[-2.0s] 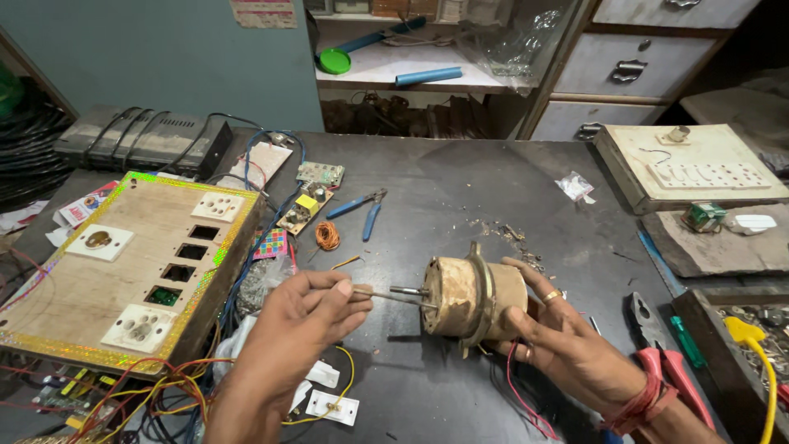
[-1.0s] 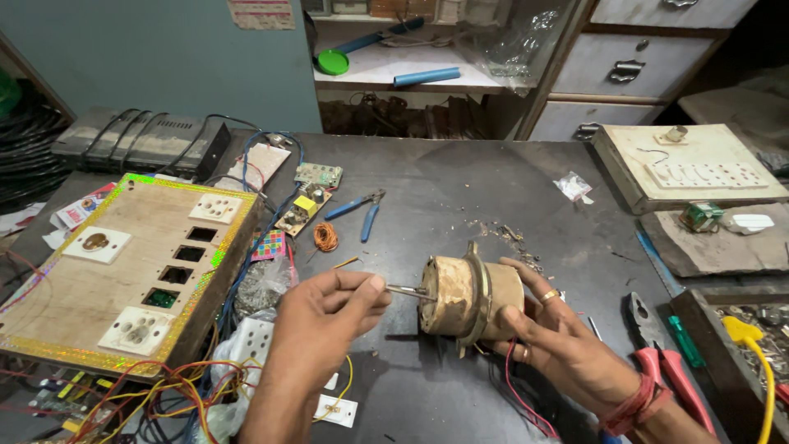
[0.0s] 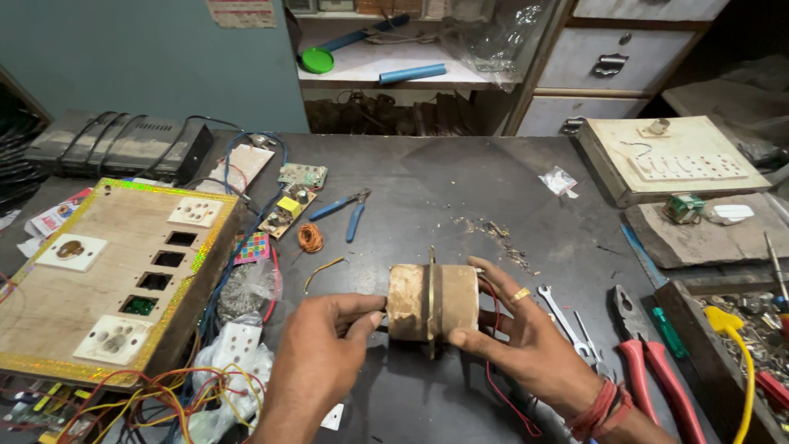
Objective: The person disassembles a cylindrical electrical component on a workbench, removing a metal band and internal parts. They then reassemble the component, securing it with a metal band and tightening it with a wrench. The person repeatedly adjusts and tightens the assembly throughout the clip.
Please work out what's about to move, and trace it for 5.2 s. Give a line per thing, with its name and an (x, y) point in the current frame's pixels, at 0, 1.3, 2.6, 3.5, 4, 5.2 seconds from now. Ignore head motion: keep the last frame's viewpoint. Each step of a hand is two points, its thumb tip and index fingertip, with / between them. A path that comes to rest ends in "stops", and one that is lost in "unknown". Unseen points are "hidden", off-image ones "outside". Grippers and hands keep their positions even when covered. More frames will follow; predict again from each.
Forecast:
left hand: (378, 312)/(373, 300) (438, 331)/(371, 333) stops
right hand: (461, 340)/(470, 261) (571, 303)/(576, 303) (552, 310)/(548, 299) (492, 334)/(486, 319) (541, 264)/(533, 250) (498, 333)/(489, 313)

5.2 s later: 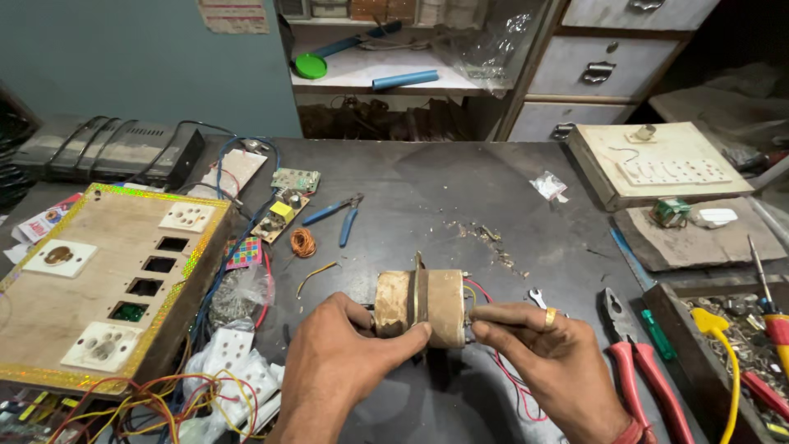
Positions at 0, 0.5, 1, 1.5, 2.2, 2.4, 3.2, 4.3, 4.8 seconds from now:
right hand: (484, 335)/(475, 315) (484, 340)/(473, 320) (481, 324)/(470, 322) (520, 298)/(484, 345) (496, 314)/(490, 336) (473, 330)/(469, 336) (467, 314)/(447, 302) (480, 321)/(477, 317) (483, 325)/(481, 308)

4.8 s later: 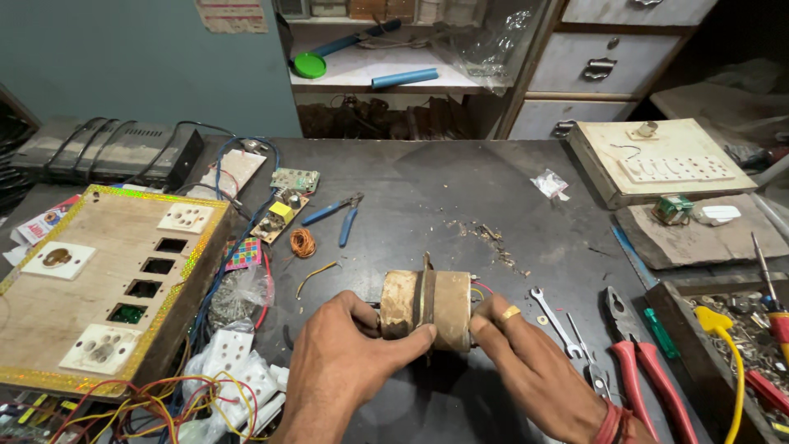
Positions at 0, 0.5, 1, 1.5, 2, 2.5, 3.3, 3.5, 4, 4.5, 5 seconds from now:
small silver wrench: (555, 322) (555, 322) (555, 322) (555, 322) (555, 322) (549, 316) (523, 293) (518, 292) (508, 294) (495, 316) (497, 298)
left hand: (427, 337)/(368, 338) (429, 332)/(371, 331) (430, 329)/(377, 326) (427, 330)/(377, 330) (426, 330)/(373, 328) (481, 358)/(385, 257) (451, 373)/(394, 254) (451, 373)/(395, 254) (452, 374)/(394, 254) (452, 374)/(395, 253) (458, 382)/(397, 257)
right hand: (483, 325)/(481, 307) (483, 321)/(471, 316) (478, 328)/(474, 332) (482, 332)/(473, 327) (489, 318)/(486, 339) (549, 336)/(557, 308) (529, 304)/(512, 289) (528, 300)/(513, 288) (515, 301)/(502, 291) (510, 326)/(502, 330) (459, 376)/(458, 363)

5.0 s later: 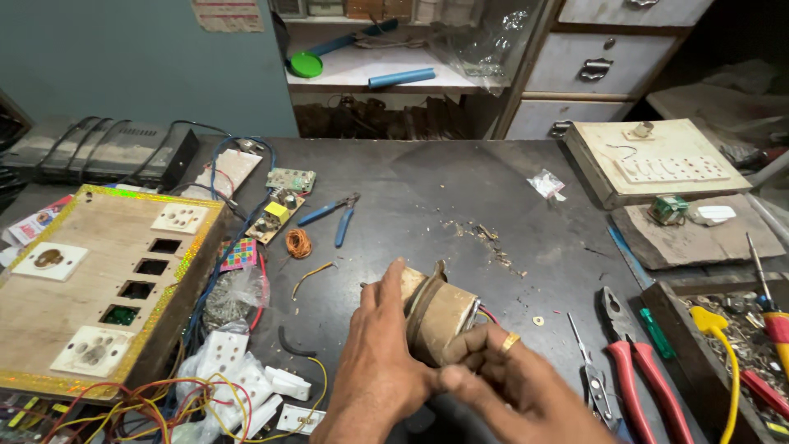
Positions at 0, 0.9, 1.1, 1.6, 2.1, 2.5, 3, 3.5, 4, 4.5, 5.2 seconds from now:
small silver wrench: (495, 301) (497, 271) (493, 287) (482, 336) (466, 257) (466, 257) (464, 252) (543, 292) (508, 274) (497, 299) (481, 335)
right hand: (457, 378)/(456, 364) (512, 247)/(504, 244) (516, 303)/(515, 324) (480, 334)/(467, 372) (494, 246)/(486, 248) (483, 251)/(486, 245) (459, 261)/(467, 255) (556, 292)/(554, 271) (521, 273)/(514, 235) (511, 283)/(499, 276) (486, 339)/(485, 380)

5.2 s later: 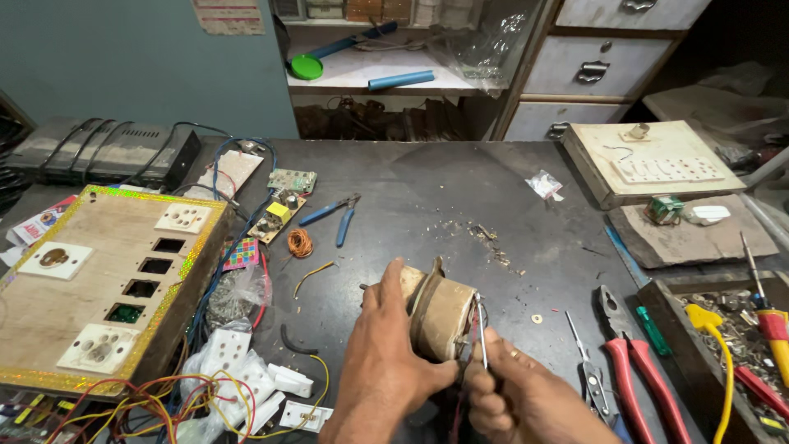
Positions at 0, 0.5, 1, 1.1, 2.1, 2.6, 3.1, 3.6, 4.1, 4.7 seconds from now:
beige cylindrical motor: (433, 313) (435, 315) (434, 311) (435, 311) (433, 308) (437, 301) (445, 302) stops
small silver wrench: (481, 331) (510, 350) (475, 318) (473, 313) (476, 380) (542, 347) (534, 303) (519, 302) (514, 316) (499, 320)
left hand: (453, 373)/(392, 256) (459, 372)/(389, 257) (462, 373)/(389, 255) (462, 373)/(389, 255) (438, 359)/(392, 255) (464, 349)/(390, 267) (466, 351)/(414, 257) stops
right hand: (486, 336)/(485, 376) (525, 352)/(512, 349) (499, 310)/(481, 294) (494, 305)/(477, 291) (507, 378)/(489, 391) (564, 360)/(566, 344) (545, 289)/(544, 264) (524, 290)/(536, 264) (487, 334)/(489, 310) (507, 285)/(519, 309)

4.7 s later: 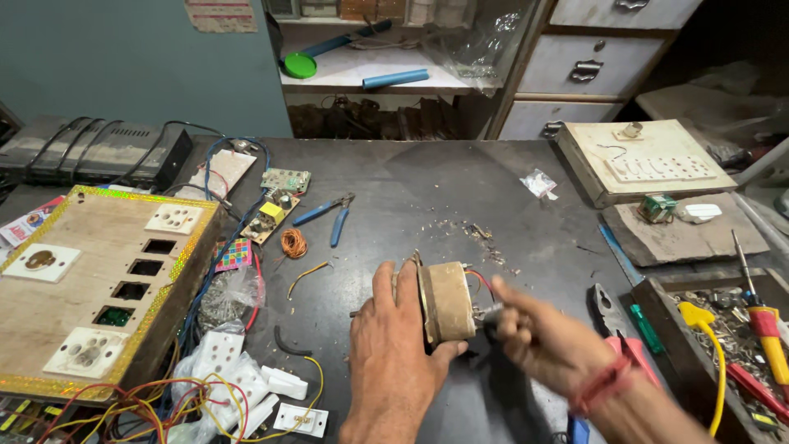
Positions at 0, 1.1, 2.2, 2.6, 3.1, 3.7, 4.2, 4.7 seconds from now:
small silver wrench: (492, 318) (475, 284) (475, 295) (466, 274) (482, 295) (489, 335) (488, 346) (496, 353)
right hand: (500, 283)/(512, 307) (458, 235)/(468, 256) (450, 258)/(451, 263) (447, 227)/(452, 245) (492, 261)/(497, 281) (505, 370)/(521, 415) (492, 367)/(524, 389) (486, 373)/(523, 383)

